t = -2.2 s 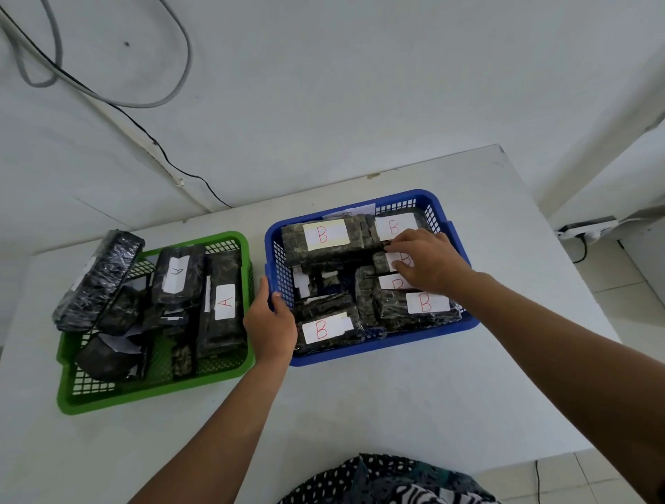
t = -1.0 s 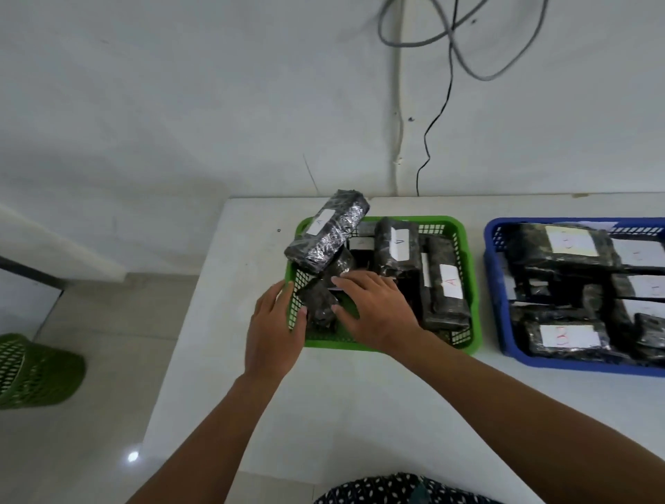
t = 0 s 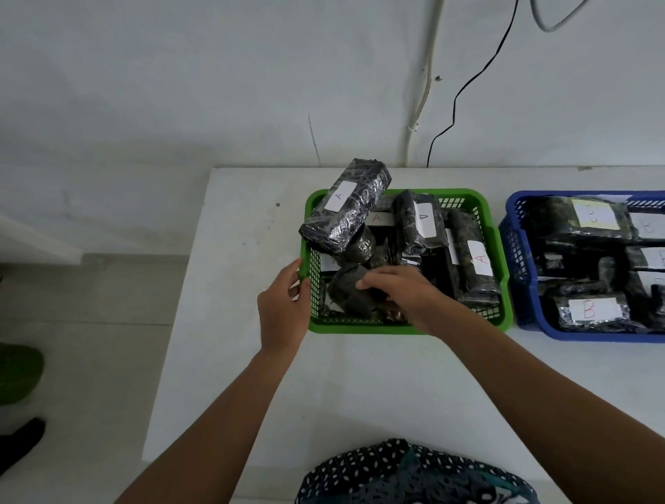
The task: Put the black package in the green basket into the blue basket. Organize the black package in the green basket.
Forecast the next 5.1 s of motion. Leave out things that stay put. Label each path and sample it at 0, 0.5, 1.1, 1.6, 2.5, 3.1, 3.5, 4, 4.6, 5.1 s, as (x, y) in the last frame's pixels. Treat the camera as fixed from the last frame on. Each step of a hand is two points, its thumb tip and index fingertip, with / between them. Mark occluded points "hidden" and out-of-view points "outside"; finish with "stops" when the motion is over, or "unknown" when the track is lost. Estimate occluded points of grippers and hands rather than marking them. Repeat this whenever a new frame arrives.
rounded black package labeled B: (353, 290) (360, 309) (370, 260) (396, 260) (648, 267) (634, 258) (647, 250) outside stops
long shiny black package labeled A: (345, 205) (345, 205) (345, 205) (345, 205) (345, 205) (345, 205) (345, 205) (345, 205) (347, 190) (366, 217)
left hand: (304, 279)/(301, 258) (305, 279)/(301, 260) (305, 279)/(302, 259) (363, 256)/(350, 242) (602, 252)/(580, 230) (530, 255)/(518, 229) (555, 245)/(539, 222) (393, 231)/(375, 203) (340, 230)/(325, 209) (312, 248)/(299, 224)
right hand: (355, 290)/(355, 285) (354, 288)/(358, 297) (375, 274)/(380, 235) (415, 255)/(421, 232) outside outside outside (475, 216)/(478, 181) (334, 175)/(365, 160) (369, 216)/(380, 176)

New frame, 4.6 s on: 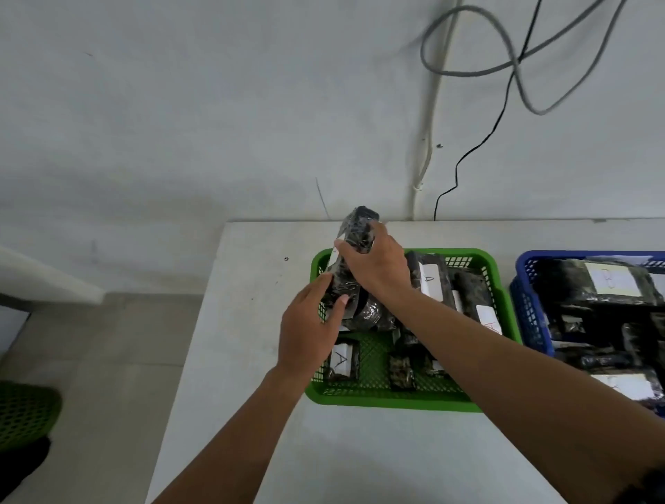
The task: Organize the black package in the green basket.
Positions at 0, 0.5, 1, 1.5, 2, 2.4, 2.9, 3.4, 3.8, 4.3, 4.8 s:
long shiny black package labeled A: (351, 253) (369, 281) (379, 371) (376, 371) (385, 373) (376, 371) stops
small round black package labeled A: (363, 312) (363, 312) (363, 312) (363, 312) (353, 316) (353, 307) (342, 296) (338, 303) stops
small rectangular black package labeled A: (383, 314) (383, 314) (383, 314) (383, 314) (383, 314) (383, 314) (377, 313) (371, 311) (374, 290) (378, 269) (361, 273)
left hand: (343, 296)/(329, 274) (315, 313)/(303, 287) (310, 320)/(306, 294) (320, 326)/(335, 293) (348, 319)/(367, 284) (350, 289)/(359, 280) (325, 266)/(327, 253) (315, 291)/(321, 276) (314, 291)/(309, 276) (315, 293)/(307, 268) (313, 293)/(303, 272)
right hand: (338, 241)/(369, 223) (372, 284)/(383, 242) (379, 372)/(348, 337) (384, 365)/(350, 335) (393, 361)/(362, 334) (380, 359)/(357, 337) (369, 320)/(373, 321) (369, 317)/(374, 303) (386, 263)/(382, 274) (374, 266)/(390, 244) (368, 270)/(373, 255)

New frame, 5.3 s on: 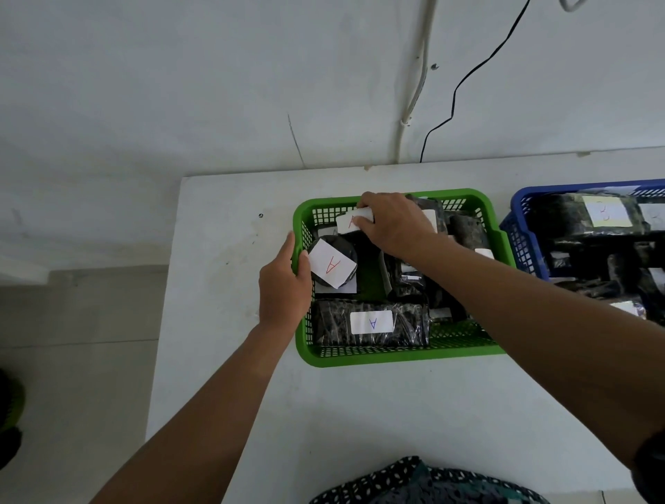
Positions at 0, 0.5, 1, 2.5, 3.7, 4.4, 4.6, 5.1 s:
medium black package labeled A: (428, 218) (419, 226) (407, 232) (407, 269) stops
long slim black package labeled A: (476, 244) (476, 244) (476, 244) (483, 269) (496, 250) (475, 211) (460, 212) (505, 227)
left hand: (300, 251)/(287, 229) (310, 248)/(297, 224) (390, 231)/(356, 203) (301, 260)/(295, 236) (461, 254)/(433, 240) (407, 220)/(388, 208) (407, 228)/(398, 224) (461, 280)/(432, 248)
right hand: (356, 214)/(362, 208) (420, 203)/(434, 188) (412, 256)/(421, 219) (437, 233)/(440, 217) (446, 262)/(440, 190) (441, 202)/(431, 202) (422, 207)/(412, 206) (479, 335)/(463, 276)

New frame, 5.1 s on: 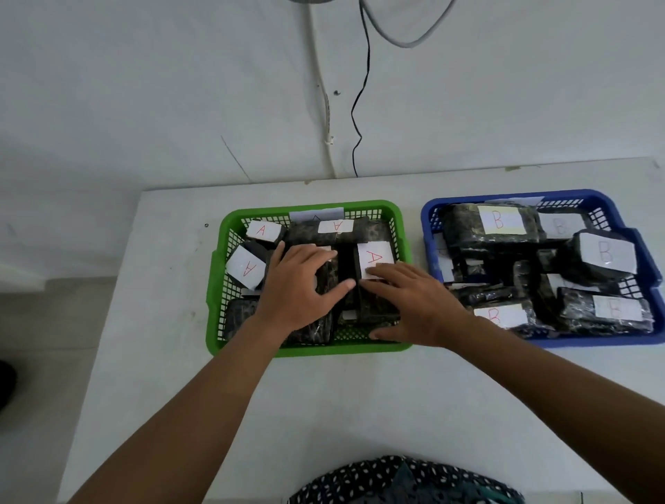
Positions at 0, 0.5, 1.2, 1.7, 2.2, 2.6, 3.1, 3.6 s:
medium black package labeled A: (312, 272) (310, 276) (300, 283) (300, 283) (300, 283) (289, 285) (294, 282) (273, 280)
long slim black package labeled A: (338, 231) (338, 231) (338, 231) (333, 211) (332, 233) (323, 235) stops
large flat black package labeled A: (377, 276) (371, 267) (377, 262) (405, 245) (382, 261) (370, 282) (372, 273) (372, 273)
left hand: (351, 281)/(334, 253) (343, 273)/(343, 239) (369, 233)/(358, 233) (337, 212)/(327, 207) (307, 226)/(317, 220) (284, 295)/(311, 264) (319, 281)/(314, 256) (217, 279)/(214, 269)
right hand: (373, 334)/(365, 280) (369, 307)/(355, 273) (389, 306)/(392, 261) (422, 246)/(428, 226) (391, 260)/(404, 239) (384, 295)/(395, 253) (301, 292)/(324, 244) (309, 268)/(330, 243)

